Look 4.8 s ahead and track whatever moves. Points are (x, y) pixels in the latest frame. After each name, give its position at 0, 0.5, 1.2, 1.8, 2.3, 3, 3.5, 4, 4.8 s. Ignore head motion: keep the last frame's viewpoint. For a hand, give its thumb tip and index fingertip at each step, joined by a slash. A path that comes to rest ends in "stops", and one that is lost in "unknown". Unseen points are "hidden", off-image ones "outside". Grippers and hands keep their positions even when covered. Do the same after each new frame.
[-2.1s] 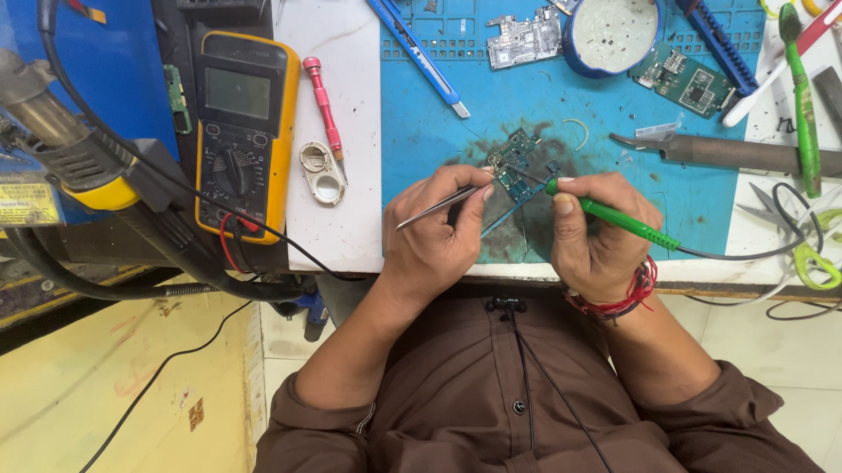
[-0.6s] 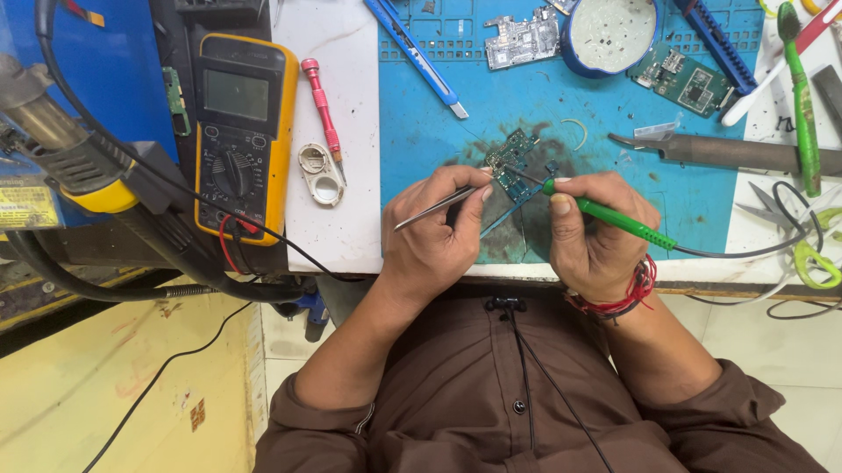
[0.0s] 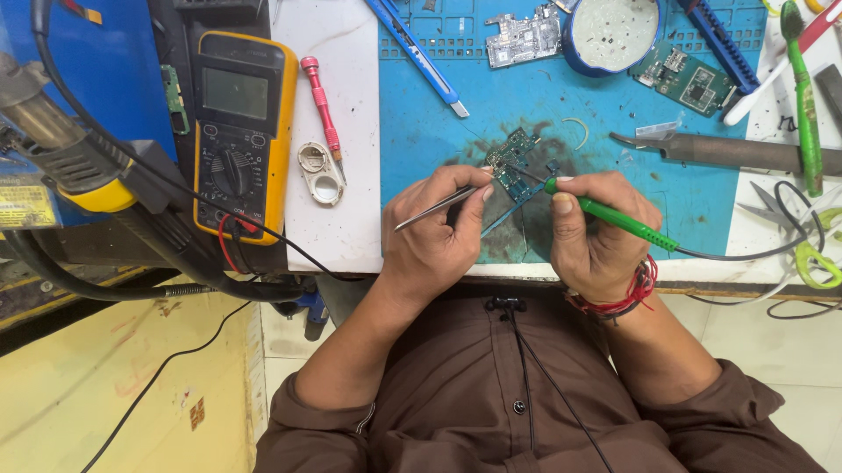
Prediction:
green soldering iron: (599, 210) (599, 210) (598, 210) (598, 211) (598, 210) (614, 212) (543, 191) (533, 199) (585, 222)
metal tweezers: (443, 204) (444, 203) (444, 204) (443, 204) (443, 204) (443, 205) (396, 204) (387, 214) (429, 209)
teal circuit board with long thin arm: (514, 167) (515, 167) (515, 167) (514, 168) (514, 167) (515, 168) (512, 177) (489, 185) (507, 181)
left hand: (487, 187)/(480, 179) (487, 187)/(479, 179) (486, 187)/(479, 179) (487, 188)/(480, 180) (487, 188)/(480, 180) (487, 189)/(480, 180) (449, 187)/(438, 173) (438, 198)/(424, 182) (480, 190)/(475, 182)
right hand: (559, 190)/(568, 182) (561, 190)/(567, 182) (560, 190)/(565, 182) (558, 191)/(567, 183) (558, 191)/(565, 183) (577, 193)/(587, 177) (545, 209)/(533, 168) (489, 220)/(515, 174) (569, 209)/(576, 187)

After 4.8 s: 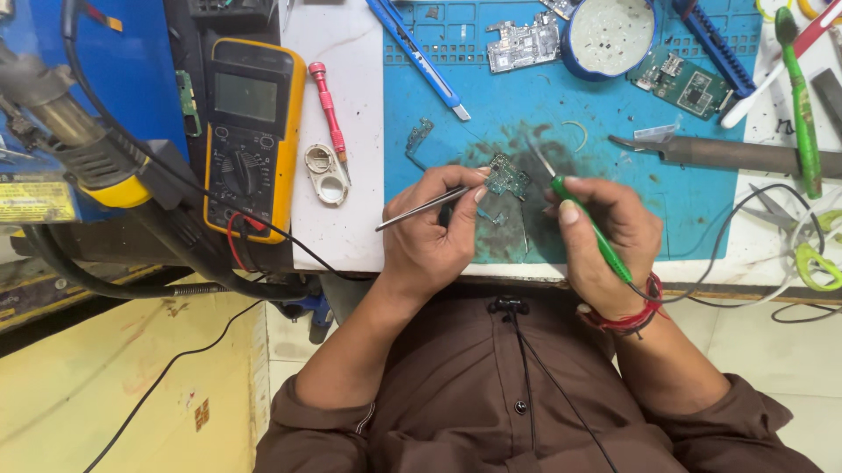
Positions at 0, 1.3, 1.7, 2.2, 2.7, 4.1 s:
green soldering iron: (583, 218) (582, 231) (621, 247) (684, 245) (710, 248) (579, 233)
teal circuit board with long thin arm: (505, 177) (504, 176) (511, 179) (519, 188) (516, 182) (506, 180)
left hand: (479, 187)/(473, 178) (485, 189)/(481, 181) stops
right hand: (566, 206)/(573, 184) (552, 211)/(563, 207) (600, 225)/(617, 222) (666, 216)/(678, 225) (684, 215)/(695, 219) (550, 213)/(564, 211)

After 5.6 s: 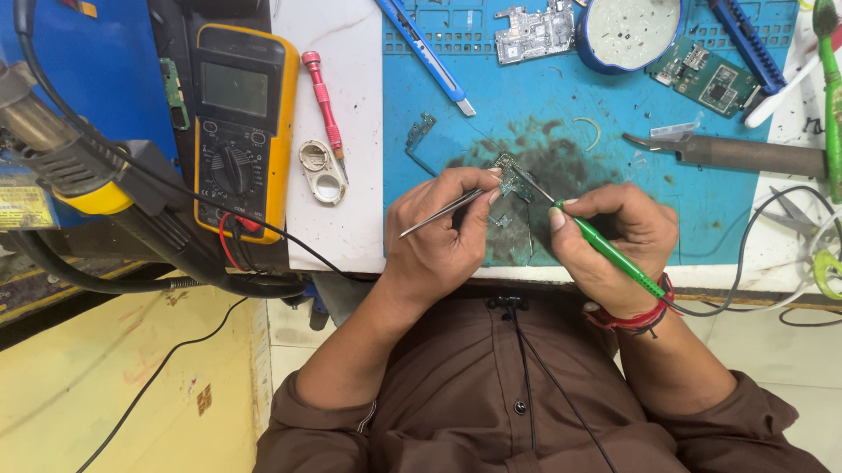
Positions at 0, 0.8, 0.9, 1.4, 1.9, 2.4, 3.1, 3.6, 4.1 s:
green soldering iron: (589, 233) (598, 234) (600, 233) (604, 241) (598, 243) (595, 244) stops
metal tweezers: (446, 209) (444, 210) (441, 209) (504, 81) (570, 19) (545, 14) (435, 193) (436, 195) (444, 196)
teal circuit board with long thin arm: (512, 177) (513, 179) (516, 179) (530, 191) (530, 191) (530, 191) (511, 188) stops
left hand: (493, 189)/(486, 183) (494, 191)/(487, 184) (494, 191)/(486, 183) (559, 83)/(562, 58) (609, 38)/(616, 17) (602, 31)/(614, 14) (489, 180)/(491, 169) stops

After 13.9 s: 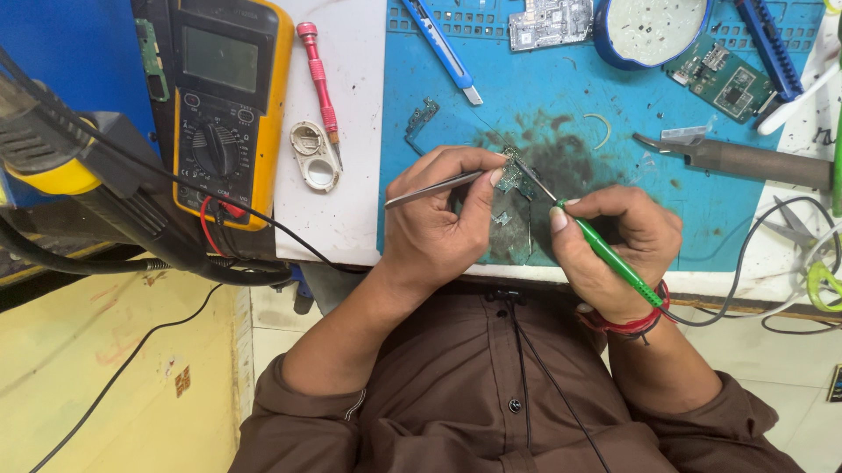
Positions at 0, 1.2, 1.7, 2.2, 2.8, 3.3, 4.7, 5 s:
green soldering iron: (589, 234) (593, 240) (590, 236) (589, 235) (581, 220) (538, 194) (621, 256) (617, 257)
metal tweezers: (441, 187) (441, 185) (441, 185) (441, 185) (420, 180) (402, 156) (460, 195) (461, 196)
teal circuit board with long thin arm: (514, 176) (514, 175) (513, 175) (513, 175) (508, 178) (488, 185) (527, 172) (525, 172)
left hand: (494, 171)/(497, 161) (494, 168)/(497, 160) (493, 169)/(496, 161) (493, 168)/(494, 160) (480, 165)/(480, 154) (454, 145)/(451, 132) (514, 185)/(514, 174) (512, 184)/(512, 176)
right hand: (560, 210)/(575, 208) (563, 214)/(578, 215) (562, 211)/(576, 211) (562, 210)/(577, 211) (554, 212)/(552, 177) (505, 206)/(511, 159) (592, 233)/(604, 225) (585, 231)/(597, 226)

